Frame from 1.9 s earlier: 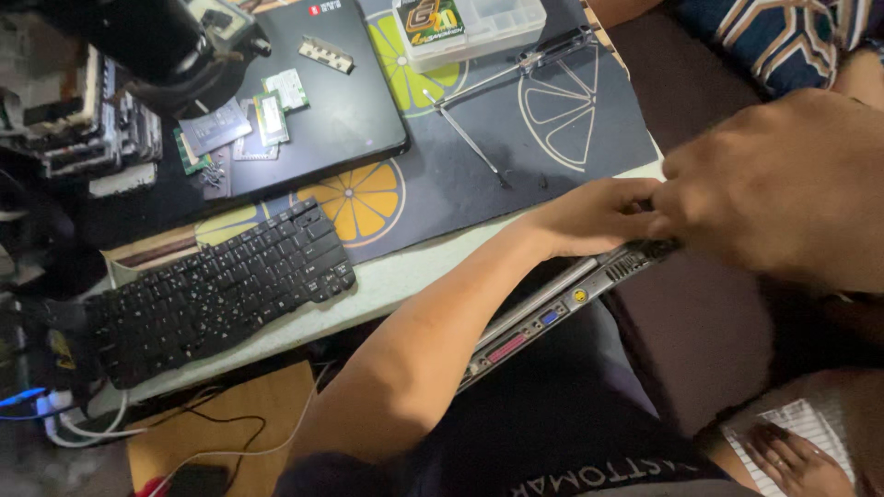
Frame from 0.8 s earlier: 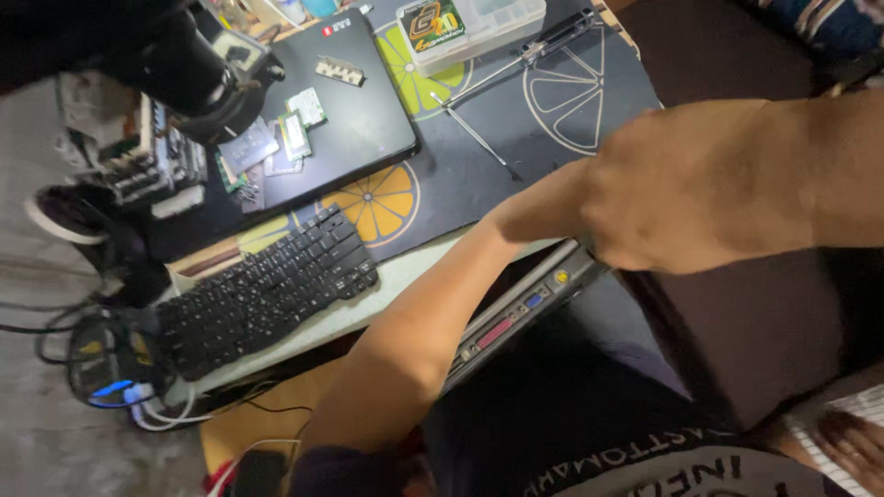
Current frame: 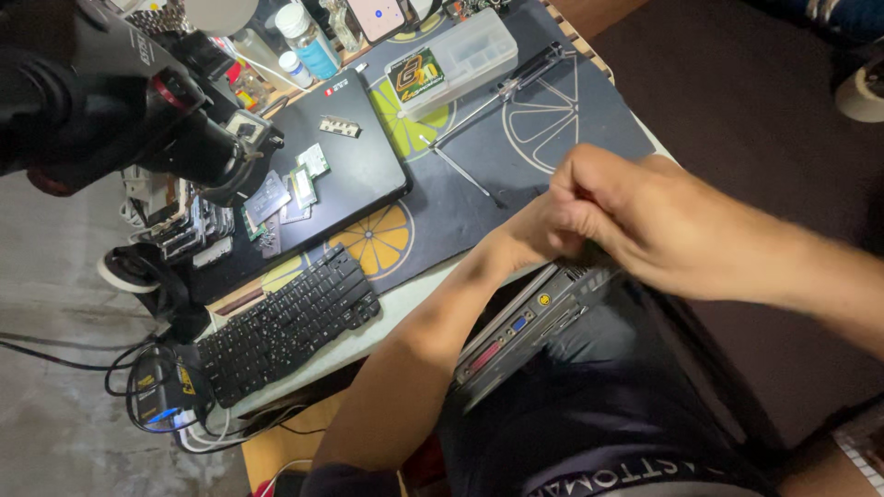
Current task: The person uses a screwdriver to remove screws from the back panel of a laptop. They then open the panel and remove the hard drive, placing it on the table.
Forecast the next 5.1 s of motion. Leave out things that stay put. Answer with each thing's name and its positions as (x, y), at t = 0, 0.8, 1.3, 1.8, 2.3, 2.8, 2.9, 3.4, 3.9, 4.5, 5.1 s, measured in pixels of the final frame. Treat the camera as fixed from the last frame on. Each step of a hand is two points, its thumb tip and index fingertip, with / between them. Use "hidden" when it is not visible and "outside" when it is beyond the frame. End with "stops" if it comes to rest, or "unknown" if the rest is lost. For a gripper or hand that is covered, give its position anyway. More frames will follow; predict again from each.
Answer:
silver-gray laptop: (532, 320) (522, 323) (533, 321) (529, 323) (534, 325) (536, 324) (537, 322) (538, 322) (562, 307) (575, 317) (541, 324)
small red-capped screwdriver: hidden (578, 222) (596, 184) hidden hidden hidden hidden hidden hidden hidden hidden
left hand: (612, 226)/(622, 217) (600, 236)/(611, 224) (603, 240)/(613, 219) (596, 220)/(598, 234) (609, 217)/(625, 222) (591, 238)/(607, 214) (581, 238)/(603, 195) (603, 243)/(606, 233) (623, 221)/(624, 218) (647, 233)/(646, 224) (595, 200)/(598, 207)
right hand: (553, 217)/(573, 215) (532, 248)/(627, 240) (545, 217)/(598, 234) (580, 169)/(592, 234) (552, 215)/(600, 233) (589, 234)/(602, 214) (578, 233)/(591, 225) (603, 241)/(648, 234) (823, 454)/(775, 412) outside/(815, 451) (582, 255)/(529, 265)

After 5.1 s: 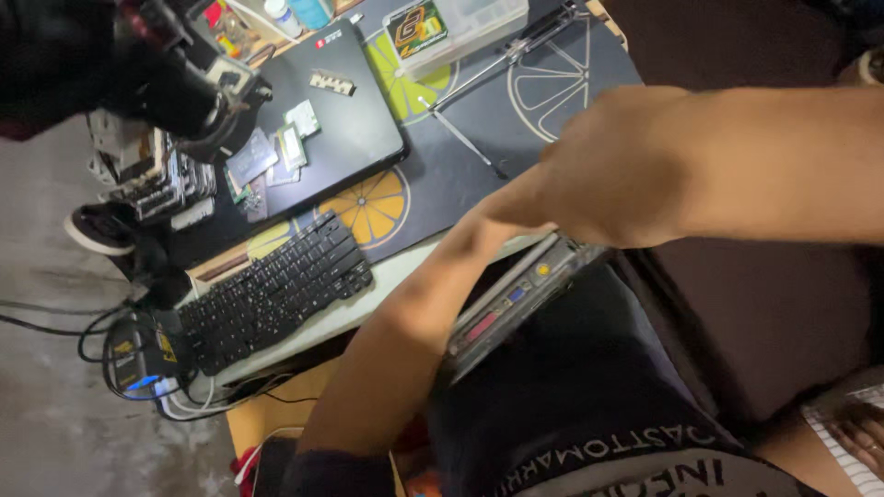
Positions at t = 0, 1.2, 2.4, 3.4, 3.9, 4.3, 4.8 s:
silver-gray laptop: (528, 290) (516, 266) (522, 266) (519, 266) (523, 265) (523, 266) (530, 271)
small red-capped screwdriver: hidden (376, 97) (369, 122) stops
thin metal pry tool: (461, 137) (461, 137) (394, 59) (622, 203) (604, 215) (595, 215) (609, 213)
left hand: (585, 157)/(586, 165) (594, 186)/(608, 180) (604, 178)/(618, 169) (599, 179)/(612, 169) (604, 179)/(616, 165) (605, 174)/(616, 164) (614, 179)/(622, 171)
right hand: (579, 215)/(519, 228) (392, 109)/(385, 83) (419, 67)/(412, 70) (650, 216)/(628, 188) (669, 243)/(621, 205) (665, 254)/(612, 203) (652, 246)/(646, 221)

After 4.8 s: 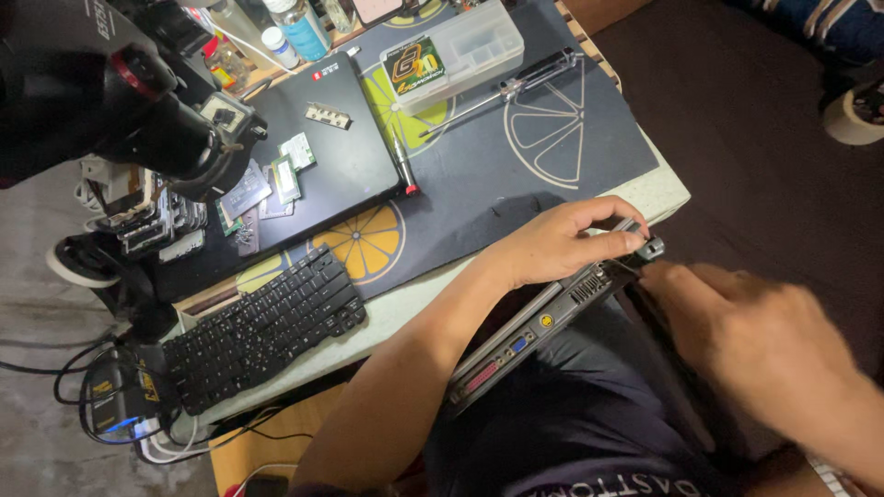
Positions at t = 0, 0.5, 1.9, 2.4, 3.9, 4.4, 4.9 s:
silver-gray laptop: (548, 323) (545, 323) (540, 331) (546, 340) (530, 323) (521, 330) (519, 327)
thin metal pry tool: (630, 269) hidden (592, 184) (512, 225) (687, 296) (666, 269) (657, 267)
left hand: (636, 241)/(645, 232) (634, 246)/(643, 233) (609, 257)/(610, 251) (621, 270)/(611, 243) (604, 238)/(619, 221) (560, 251)/(570, 228) (505, 349)/(521, 305)
right hand: (673, 309)/(668, 283) (682, 277)/(638, 245) (619, 186)/(600, 238) (513, 191)/(517, 228) (673, 285)/(652, 284) (688, 262)/(660, 268) (671, 263)/(645, 273)

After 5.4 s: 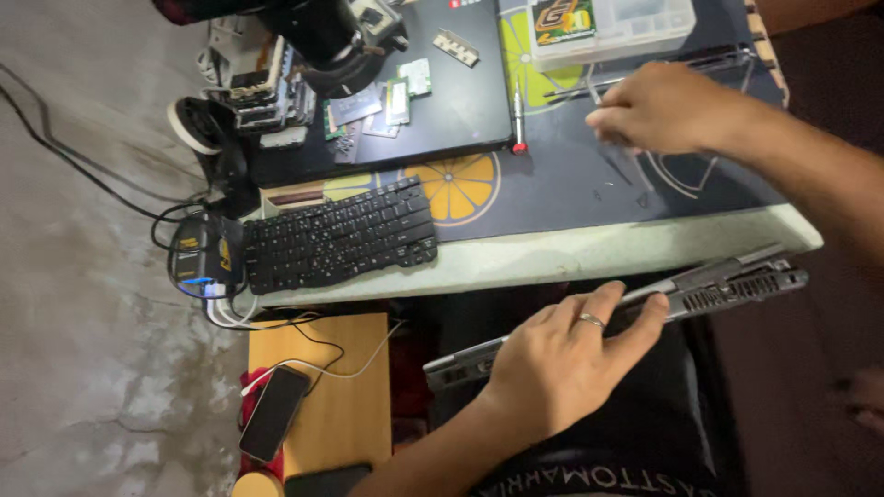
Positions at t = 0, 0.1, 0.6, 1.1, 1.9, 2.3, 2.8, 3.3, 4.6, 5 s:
silver-gray laptop: (649, 306) (635, 304) (622, 299) (623, 307) (641, 317) (632, 315) (643, 314) (645, 320) (647, 295) (608, 314)
small red-capped screwdriver: (518, 119) (518, 119) (517, 130) (522, 116) (553, 111) (549, 107) (561, 81) (541, 136) (659, 133) (703, 271)
thin metal pry tool: (605, 121) (577, 142) (574, 153) stops
left hand: (616, 332)/(658, 299) (616, 331)/(660, 294) (619, 325)/(650, 293) (631, 331)/(655, 294) (628, 348)/(665, 308) (631, 351)/(670, 308) (648, 358)/(667, 311) (650, 386)/(672, 312) (648, 351)/(644, 273) (608, 295)/(611, 258)
right hand: (596, 121)/(612, 136) (558, 130)/(577, 143) (528, 145)/(512, 127) (544, 160)/(521, 146) (561, 124)/(557, 102) (545, 117)/(558, 101) (555, 94)/(564, 107) (561, 129)/(565, 119) (661, 151)/(658, 127) (706, 290)/(688, 265)

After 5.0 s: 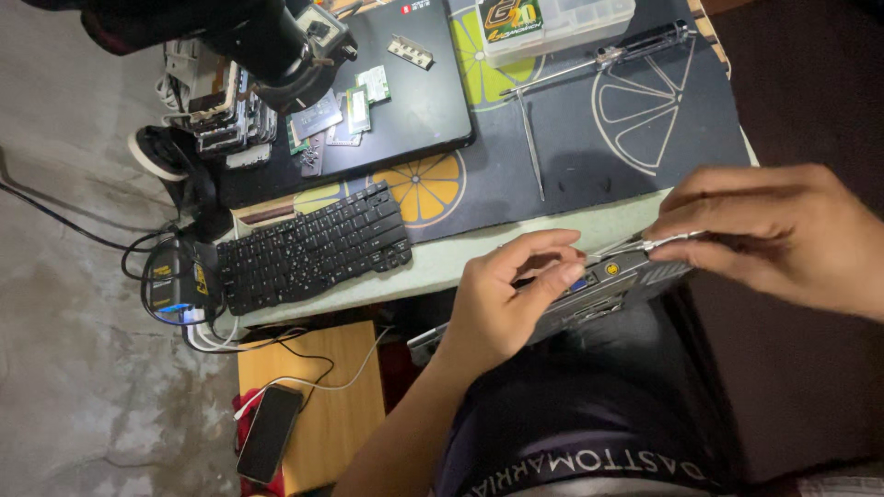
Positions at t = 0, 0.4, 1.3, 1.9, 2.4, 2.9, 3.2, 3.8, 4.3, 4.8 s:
silver-gray laptop: (580, 293) (584, 297) (610, 281) (610, 279) (614, 284) (611, 284) (597, 295) (608, 294) (602, 300) (587, 301)
small red-capped screwdriver: (663, 242) (692, 213) (717, 183) (684, 198) (633, 238) (629, 240) hidden hidden hidden hidden
left hand: (577, 274)/(577, 239) (570, 270)/(572, 264) (604, 288)/(595, 254) (602, 293)/(601, 253) (603, 294)/(601, 255) (623, 256)/(622, 222) (628, 243)/(637, 231) (639, 238)/(638, 239) (643, 232)/(647, 219) (639, 234)/(632, 218)
right hand: (670, 261)/(651, 238) (660, 223)/(664, 206) (695, 210)/(715, 127) (673, 230)/(659, 166) (640, 242)/(662, 203) (663, 225)/(699, 216) (651, 224)/(669, 216) (658, 226)/(701, 225) (620, 218)/(651, 188) (674, 132)/(660, 197)

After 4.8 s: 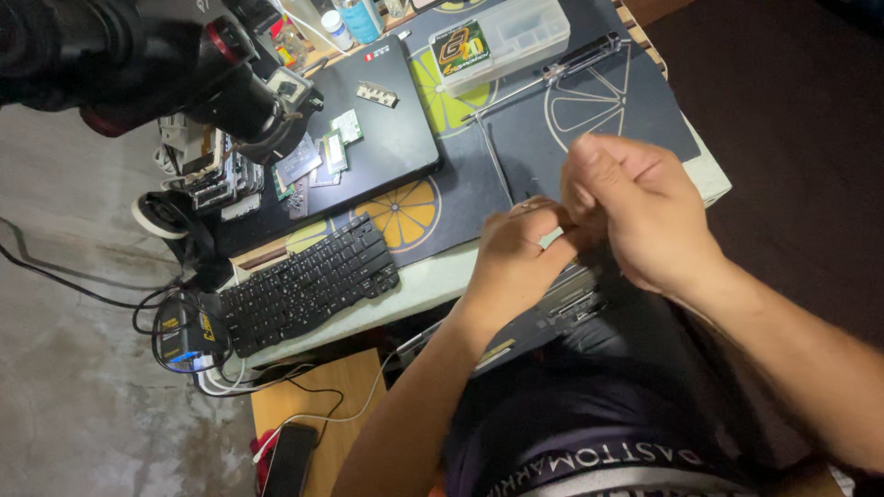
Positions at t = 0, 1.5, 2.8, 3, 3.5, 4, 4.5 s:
left hand: (587, 235)/(580, 222) (589, 220)/(596, 230) (585, 232)/(598, 227) (580, 237)/(593, 223) (588, 236)/(585, 205) stops
right hand: (587, 142)/(588, 200) (599, 221)/(616, 217) (618, 225)/(644, 222) (614, 229)/(630, 226) (607, 219)/(618, 189) (615, 231)/(615, 201) (594, 223)/(592, 213)

